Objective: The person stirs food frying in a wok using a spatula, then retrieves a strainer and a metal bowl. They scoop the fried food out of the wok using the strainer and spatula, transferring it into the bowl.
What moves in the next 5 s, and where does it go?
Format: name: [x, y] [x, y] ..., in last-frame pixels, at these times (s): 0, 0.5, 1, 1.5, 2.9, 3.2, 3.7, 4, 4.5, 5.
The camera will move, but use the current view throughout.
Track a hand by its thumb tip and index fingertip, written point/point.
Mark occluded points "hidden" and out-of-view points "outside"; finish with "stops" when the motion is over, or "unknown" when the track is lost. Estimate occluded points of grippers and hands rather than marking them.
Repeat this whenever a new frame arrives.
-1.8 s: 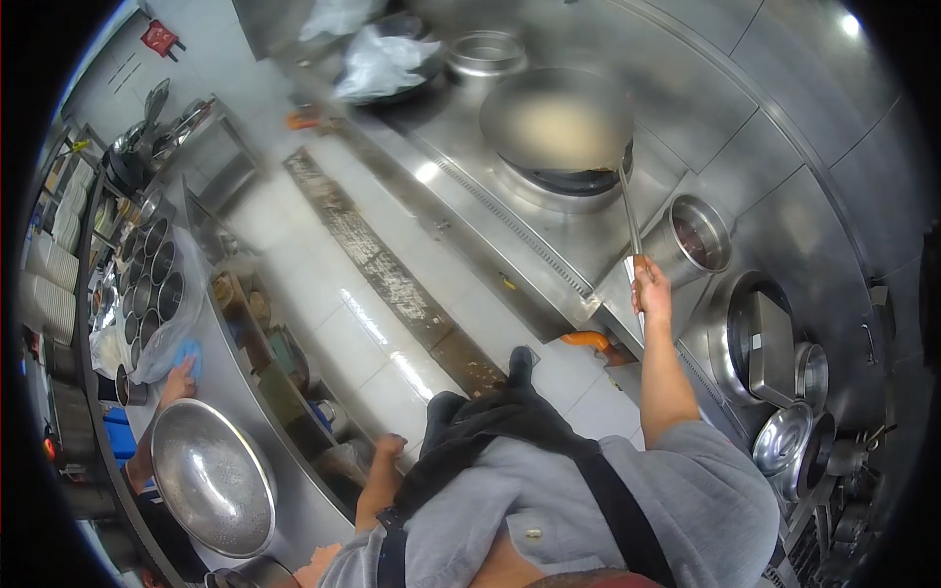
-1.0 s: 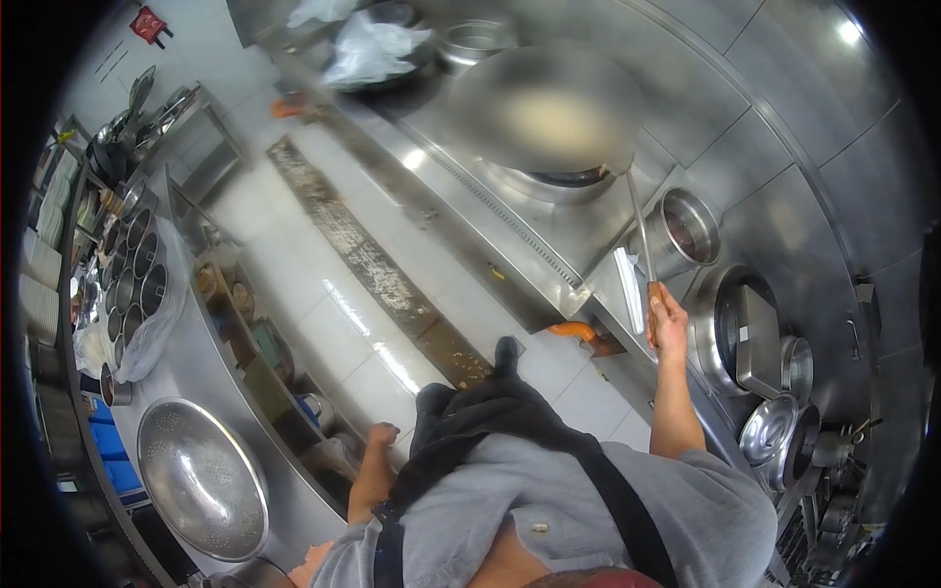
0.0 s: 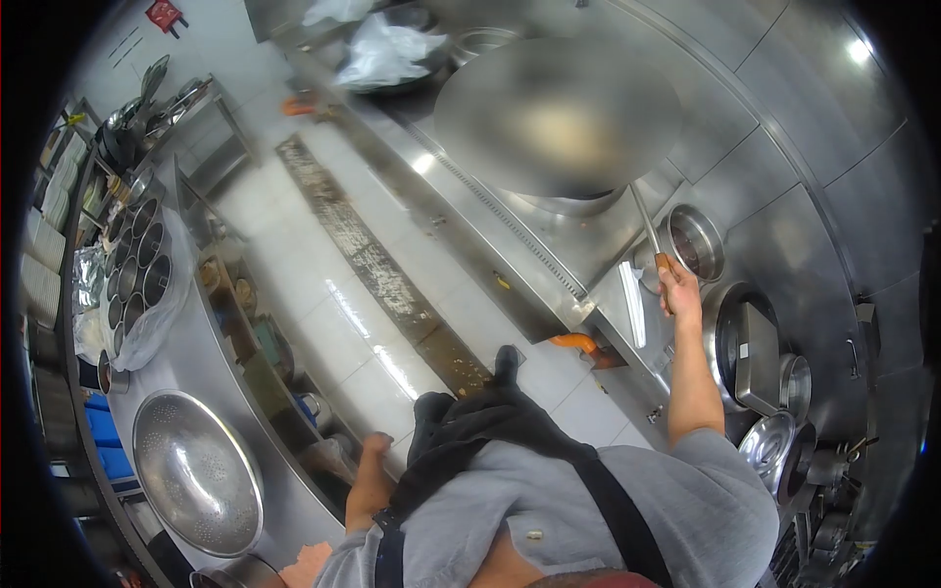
long metal spatula with wooden handle: [648, 222] [641, 209] [594, 168] [613, 155] [625, 188] [618, 201] [592, 165] [594, 187] stops
left hand: [392, 441]/[389, 438] [397, 429]/[397, 431] [406, 423]/[403, 419] [413, 411]/[410, 410] [395, 432]/[392, 430] [394, 437]/[393, 436] [396, 436]/[392, 435] [394, 437]/[392, 438] [394, 463]/[387, 464] [389, 482]/[388, 483]
right hand: [662, 266]/[665, 252] [676, 246]/[678, 226] [614, 208]/[613, 191] [626, 193]/[632, 181] [658, 241]/[660, 225] [641, 236]/[641, 223] [595, 194]/[598, 179] [511, 361]/[505, 352] [504, 319]/[502, 314] [503, 356]/[498, 350]

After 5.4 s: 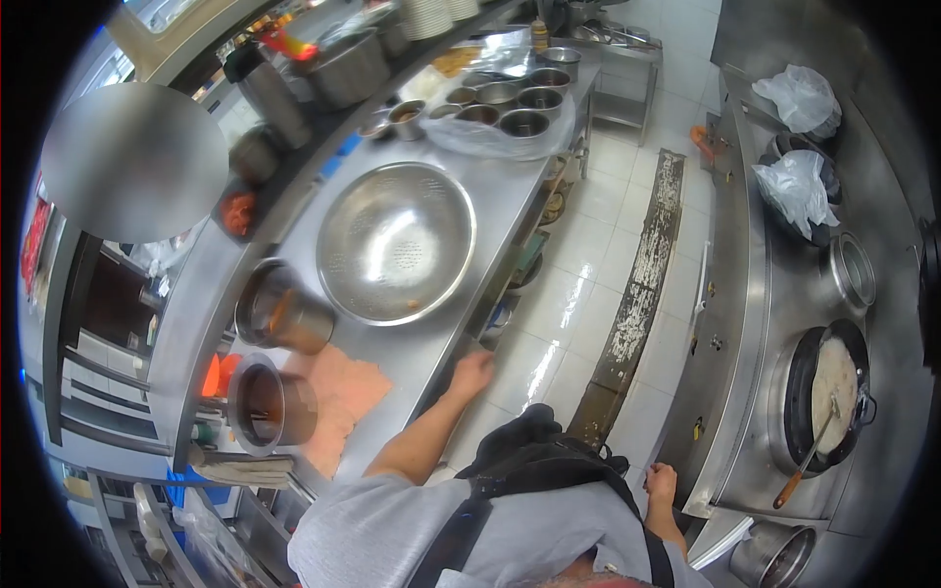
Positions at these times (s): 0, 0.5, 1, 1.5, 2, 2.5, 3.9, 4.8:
left hand: [489, 365]/[489, 354] [433, 374]/[416, 351] stops
right hand: [652, 466]/[654, 461] [639, 470]/[641, 466] [637, 460]/[639, 454] [642, 465]/[645, 460] [642, 463]/[644, 459] [639, 465]/[641, 460] [611, 413]/[612, 408] [178, 460]/[174, 446]

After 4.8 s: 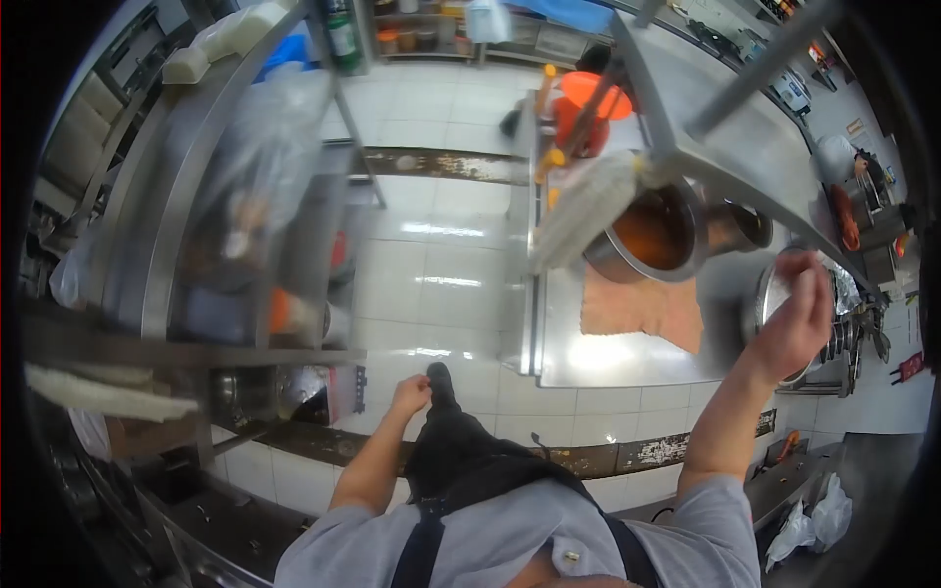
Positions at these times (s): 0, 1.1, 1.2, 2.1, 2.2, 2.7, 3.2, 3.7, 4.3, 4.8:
left hand: [427, 383]/[426, 376] [624, 38]/[630, 38] [650, 50]/[659, 50] [752, 122]/[759, 124] [752, 122]/[762, 123] [748, 112]/[756, 115] [739, 110]/[748, 113] [732, 112]/[734, 119] [722, 38]/[734, 46] [583, 98]/[611, 133]
right hand: [806, 270]/[807, 249] [714, 69]/[775, 77] [714, 72]/[774, 85] [740, 124]/[772, 149] [734, 107]/[769, 131] [733, 98]/[761, 112] [731, 94]/[764, 120] [730, 95]/[761, 118] [715, 90]/[761, 111] [712, 243]/[739, 235]

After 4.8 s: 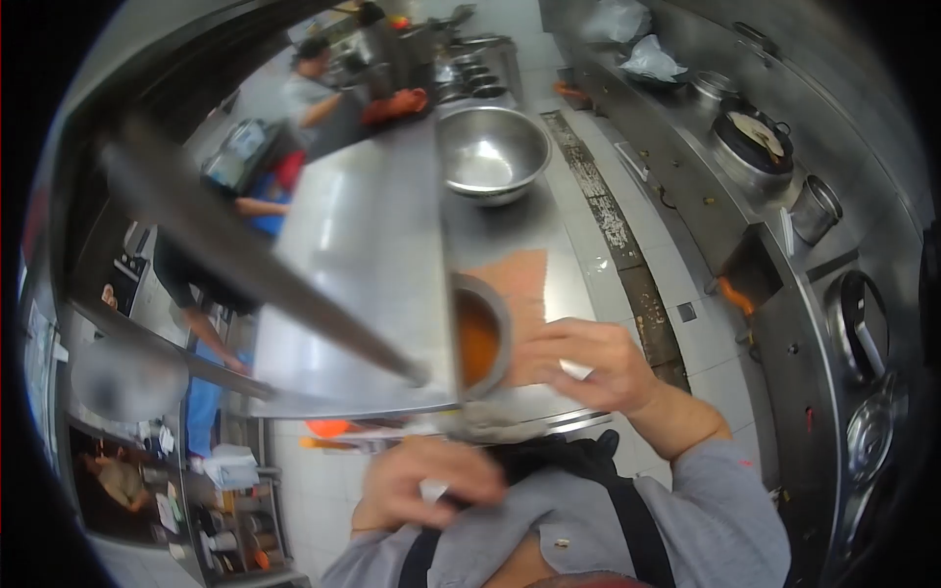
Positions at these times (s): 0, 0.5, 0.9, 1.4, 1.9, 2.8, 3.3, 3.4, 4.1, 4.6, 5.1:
left hand: [450, 514]/[484, 492] [592, 382]/[569, 356] [604, 362]/[570, 340] [638, 288]/[619, 284] [688, 179]/[677, 171] [633, 268]/[632, 283] [619, 244]/[621, 252] [613, 245]/[612, 252] [592, 277]/[583, 281] [605, 254]/[602, 258] [613, 232]/[613, 242]
right hand: [546, 370]/[533, 344] [744, 483]/[746, 485] [725, 401]/[727, 400] [751, 346]/[751, 344] [738, 268]/[736, 269] [683, 187]/[681, 190] [662, 182]/[665, 186] [641, 157]/[644, 163] [662, 33]/[662, 30] [643, 162]/[646, 165] [608, 138]/[610, 141]

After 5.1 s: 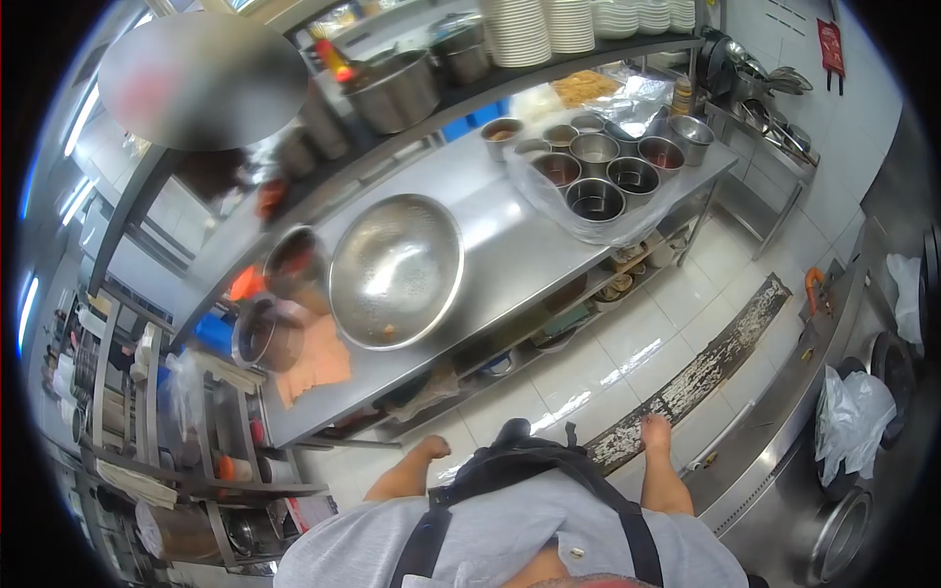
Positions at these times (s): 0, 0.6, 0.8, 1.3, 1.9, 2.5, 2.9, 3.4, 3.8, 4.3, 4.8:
left hand: [449, 449]/[445, 451] [471, 456]/[468, 456] [461, 455]/[458, 455] [463, 461]/[461, 468] [344, 360]/[335, 348] stops
right hand: [644, 413]/[646, 416] [635, 449]/[636, 454] [640, 435]/[642, 434] [615, 439]/[616, 442] [581, 426]/[581, 426] [528, 453]/[533, 453] [520, 467]/[521, 463] [521, 489]/[525, 485] [522, 483]/[526, 479] stops

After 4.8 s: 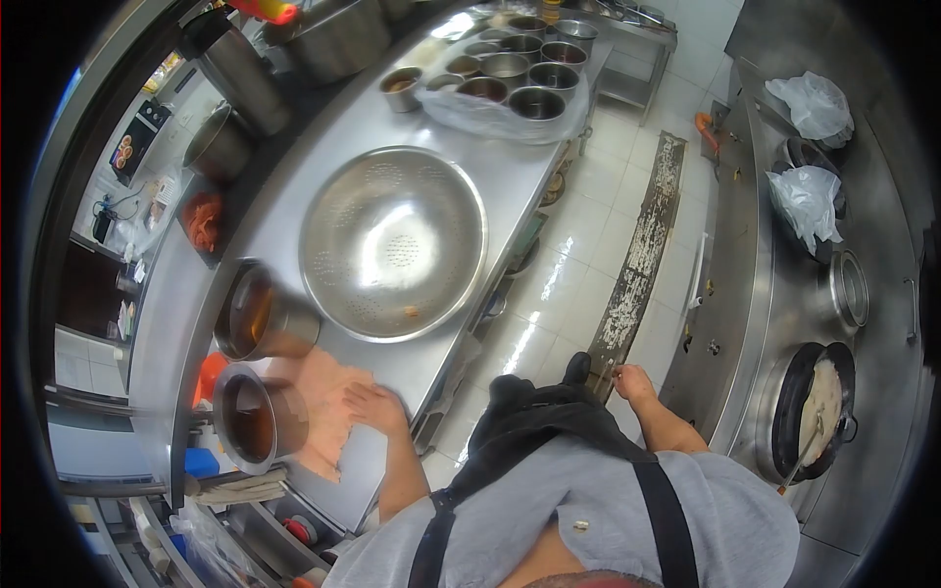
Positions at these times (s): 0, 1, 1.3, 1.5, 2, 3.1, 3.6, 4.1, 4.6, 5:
long metal spatula with wooden handle: [804, 454] [804, 454] [804, 454] [804, 454] [804, 454] [804, 454] [846, 459] [845, 469] [832, 489] [813, 478]
right hand: [616, 374]/[615, 371] [617, 374]/[613, 372] [617, 374]/[614, 370] [616, 373]/[614, 369] [614, 373]/[613, 369] [623, 370]/[623, 371] [779, 486]/[793, 480] [781, 483]/[796, 478] [787, 499]/[800, 491] [781, 538]/[796, 530]

